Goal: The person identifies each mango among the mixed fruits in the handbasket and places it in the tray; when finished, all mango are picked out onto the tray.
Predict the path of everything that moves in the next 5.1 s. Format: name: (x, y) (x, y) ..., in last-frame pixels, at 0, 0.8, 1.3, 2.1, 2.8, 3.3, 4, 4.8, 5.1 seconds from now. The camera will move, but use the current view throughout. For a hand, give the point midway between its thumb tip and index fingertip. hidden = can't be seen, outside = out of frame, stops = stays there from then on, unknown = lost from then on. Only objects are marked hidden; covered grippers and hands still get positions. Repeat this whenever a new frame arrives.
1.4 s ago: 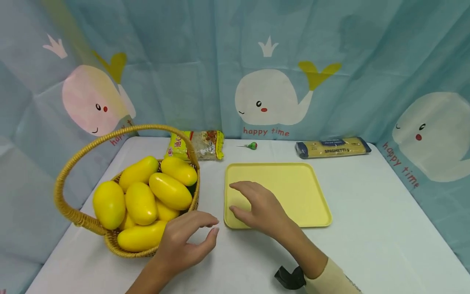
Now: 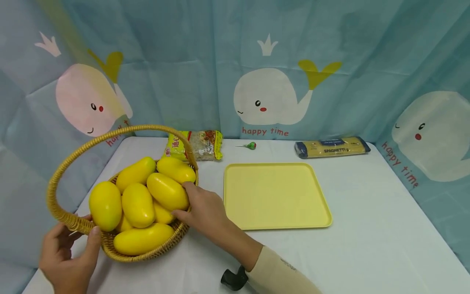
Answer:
yellow mango: (167, 191) (163, 189) (174, 191) (210, 172) (234, 172) (231, 172) (232, 175) (231, 170) (232, 170)
right hand: (171, 201) (170, 191) (177, 179) (209, 154) (233, 152) (231, 155) (229, 165) (233, 164) (233, 162)

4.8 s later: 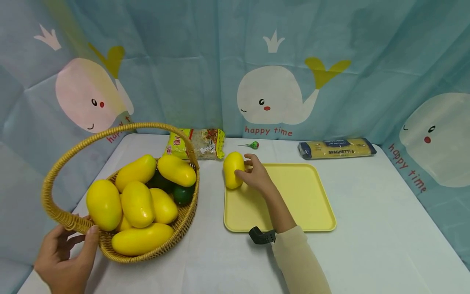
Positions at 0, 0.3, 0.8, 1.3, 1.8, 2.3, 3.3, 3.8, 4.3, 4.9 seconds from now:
yellow mango: (177, 171) (177, 171) (177, 171) (175, 169) (173, 168) (172, 170) (177, 177) (185, 176) (192, 177) (204, 181)
right hand: (235, 164) (235, 162) (214, 170) (170, 177) (162, 175) (164, 172) (172, 179) (182, 179) (190, 178) (200, 176)

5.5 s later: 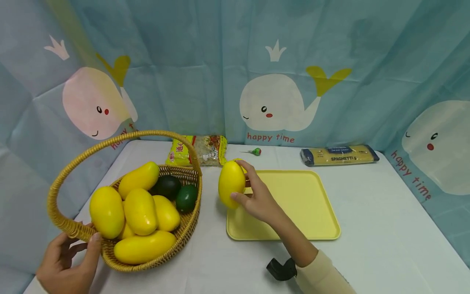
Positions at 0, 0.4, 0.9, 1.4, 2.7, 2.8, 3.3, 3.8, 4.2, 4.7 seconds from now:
yellow mango: (231, 185) (246, 177) (259, 173) stops
right hand: (228, 178) (245, 170) (258, 166) (262, 168) (265, 166) (265, 165) (259, 169) (261, 167) (245, 166) (171, 193)

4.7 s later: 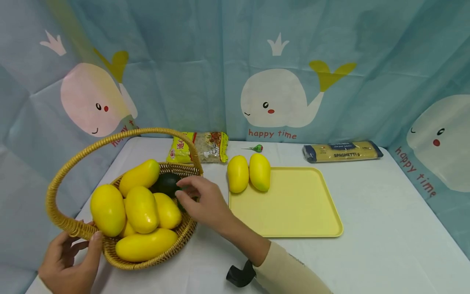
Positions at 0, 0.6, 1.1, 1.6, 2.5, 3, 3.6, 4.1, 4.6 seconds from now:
yellow mango: (142, 209) (140, 210) (139, 209) (139, 205) (141, 198) (157, 199) (181, 193) (201, 186) (222, 177)
right hand: (172, 191) (139, 199) (135, 202) (136, 200) (144, 194) (160, 195) (183, 191) (203, 185) (225, 176)

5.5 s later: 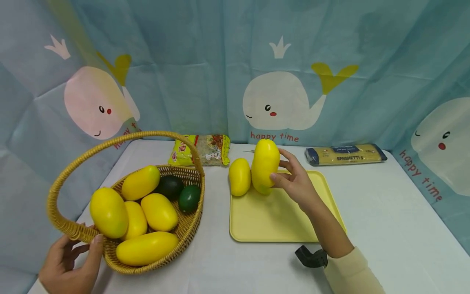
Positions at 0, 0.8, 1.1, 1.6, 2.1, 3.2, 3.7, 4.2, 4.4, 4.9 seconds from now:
yellow mango: (267, 163) (284, 171) (283, 174) stops
right hand: (270, 162) (287, 168) (287, 171) (289, 172) (286, 171) (269, 165) (200, 181) (123, 201) (105, 208) (94, 234)

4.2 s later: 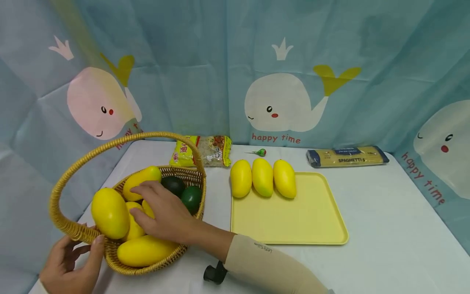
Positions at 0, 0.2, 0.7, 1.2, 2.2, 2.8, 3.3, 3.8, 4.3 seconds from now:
yellow mango: (110, 213) (110, 213) (110, 214) (111, 220) (118, 223) (133, 221) (168, 207) (205, 189) (235, 181)
right hand: (125, 201) (107, 208) (95, 234) (106, 224) (113, 216) (132, 212) (169, 200) (208, 183) (238, 176)

